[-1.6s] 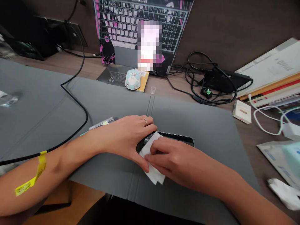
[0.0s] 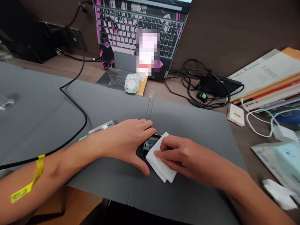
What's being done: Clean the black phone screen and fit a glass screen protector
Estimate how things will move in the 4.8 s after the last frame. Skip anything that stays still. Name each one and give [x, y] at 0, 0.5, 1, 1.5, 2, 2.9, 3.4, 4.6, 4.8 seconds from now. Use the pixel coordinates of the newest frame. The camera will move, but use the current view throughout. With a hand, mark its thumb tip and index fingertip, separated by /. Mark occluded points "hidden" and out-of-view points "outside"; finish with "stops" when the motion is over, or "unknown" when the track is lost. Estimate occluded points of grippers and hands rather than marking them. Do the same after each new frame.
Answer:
white folded wipe: [160, 159] [154, 159] [150, 155] [155, 161] [156, 164] [151, 160] [164, 151] [176, 164] [158, 165]
left hand: [150, 176]/[151, 140] [152, 172]/[151, 141] [153, 171]/[150, 141] [152, 172]/[150, 140] [153, 174]/[151, 139] [154, 171]/[150, 139] [152, 172]/[152, 136] [149, 162]/[152, 137] [149, 164]/[151, 137]
right hand: [160, 159]/[159, 165] [155, 157]/[154, 164] [154, 155]/[152, 159] [156, 159]/[155, 163] [154, 161]/[155, 167] [151, 156]/[153, 162] [168, 154]/[162, 154] [172, 155]/[179, 160] [158, 157]/[165, 161]

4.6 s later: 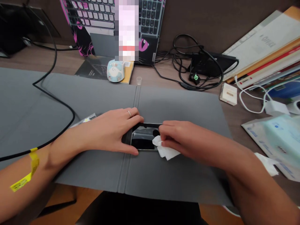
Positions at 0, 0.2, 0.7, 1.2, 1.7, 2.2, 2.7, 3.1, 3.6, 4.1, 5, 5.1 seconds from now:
white folded wipe: [165, 149] [146, 152] [170, 152] [168, 137] [143, 129] [160, 107] [167, 104] stops
glass screen protector: [152, 136] [152, 136] [152, 136] [152, 136] [152, 136] [152, 136] [143, 137] stops
left hand: [138, 150]/[141, 125] [138, 151]/[140, 125] [138, 151]/[140, 124] [139, 150]/[140, 125] [138, 151]/[129, 129] [139, 151]/[131, 128] [139, 153]/[130, 128] [139, 156]/[130, 128] stops
right hand: [161, 141]/[168, 145] [147, 145]/[153, 148] [167, 145]/[175, 148] [166, 130]/[171, 134] [144, 124]/[147, 126] [156, 111]/[152, 111] [131, 160]/[131, 123] [131, 163]/[133, 127] stops

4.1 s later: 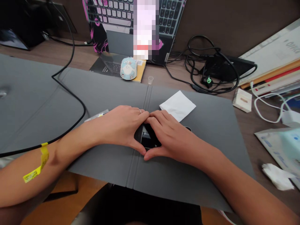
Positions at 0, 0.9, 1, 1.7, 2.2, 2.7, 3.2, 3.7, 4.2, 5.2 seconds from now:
white folded wipe: [178, 105] [178, 105] [178, 105] [178, 105] [178, 105] [178, 105] [178, 105] [178, 105] [178, 105] [172, 109]
glass screen protector: [151, 137] [151, 137] [151, 137] [151, 137] [151, 136] [152, 136] [153, 135] [169, 138] [176, 108] [145, 100]
left hand: [150, 156]/[140, 126] [148, 155]/[140, 126] [149, 155]/[140, 126] [149, 155]/[140, 125] [148, 155]/[140, 125] [148, 153]/[141, 125] [149, 152]/[141, 125] [150, 152]/[149, 124] [158, 135]/[160, 88] [141, 113]/[134, 95]
right hand: [142, 161]/[143, 126] [142, 160]/[144, 126] [142, 160]/[144, 126] [142, 158]/[145, 127] [142, 158]/[146, 127] [143, 156]/[147, 127] [144, 154]/[147, 127] [163, 139]/[162, 109] [188, 127]/[198, 77] [176, 108]/[171, 90]

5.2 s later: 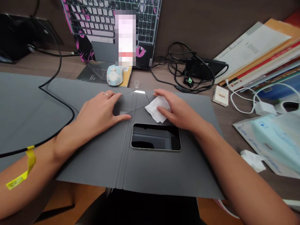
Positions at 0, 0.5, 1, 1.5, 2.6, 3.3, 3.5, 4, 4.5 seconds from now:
white folded wipe: [157, 109] [168, 110] [168, 140] [132, 132] [132, 140] [161, 135] [165, 137] [155, 136] [133, 141]
glass screen protector: [131, 102] [131, 105] [130, 104] [126, 105] stops
left hand: [129, 115]/[121, 99] [133, 118]/[134, 102] [133, 119]/[135, 120] [128, 116]/[127, 122] [132, 128]/[134, 130] [143, 154]/[152, 122] [142, 158]/[151, 119] [140, 162]/[147, 123] [136, 159]/[150, 110]
right hand: [160, 107]/[154, 91] [171, 102]/[169, 104] [166, 145]/[166, 120] [112, 163]/[131, 122] [112, 173]/[132, 126] [146, 155]/[160, 124] [155, 158]/[168, 126] [157, 125]/[162, 129] [132, 132]/[137, 133]

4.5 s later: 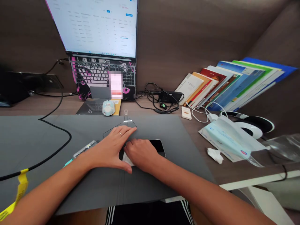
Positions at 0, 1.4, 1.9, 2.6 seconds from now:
white folded wipe: [127, 159] [135, 152] [136, 158] hidden
left hand: [132, 170]/[137, 128] [134, 165]/[139, 132] [133, 163]/[138, 132] [121, 148]/[114, 154]
right hand: [126, 150]/[129, 150] [136, 142]/[136, 143] [136, 148]/[139, 151] [126, 146]/[130, 147]

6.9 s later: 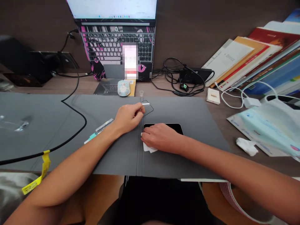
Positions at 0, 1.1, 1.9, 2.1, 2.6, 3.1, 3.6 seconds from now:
white folded wipe: [149, 147] [174, 125] [144, 132] [146, 151] [190, 135] [171, 107] [177, 100]
glass screen protector: [142, 108] [140, 111] [141, 109] [140, 110] [142, 108] [152, 111] [155, 119]
left hand: [140, 112]/[142, 114] [143, 116]/[139, 107] [140, 115]/[139, 105] [141, 116]/[139, 105] [144, 115]/[141, 101] [152, 120]/[150, 100] [160, 134]/[151, 94]
right hand: [144, 137]/[150, 139] [171, 120]/[175, 123] [144, 124]/[145, 127] [146, 138]/[148, 142] [184, 124]/[190, 130] [175, 93]/[175, 102] [163, 146]/[159, 110]

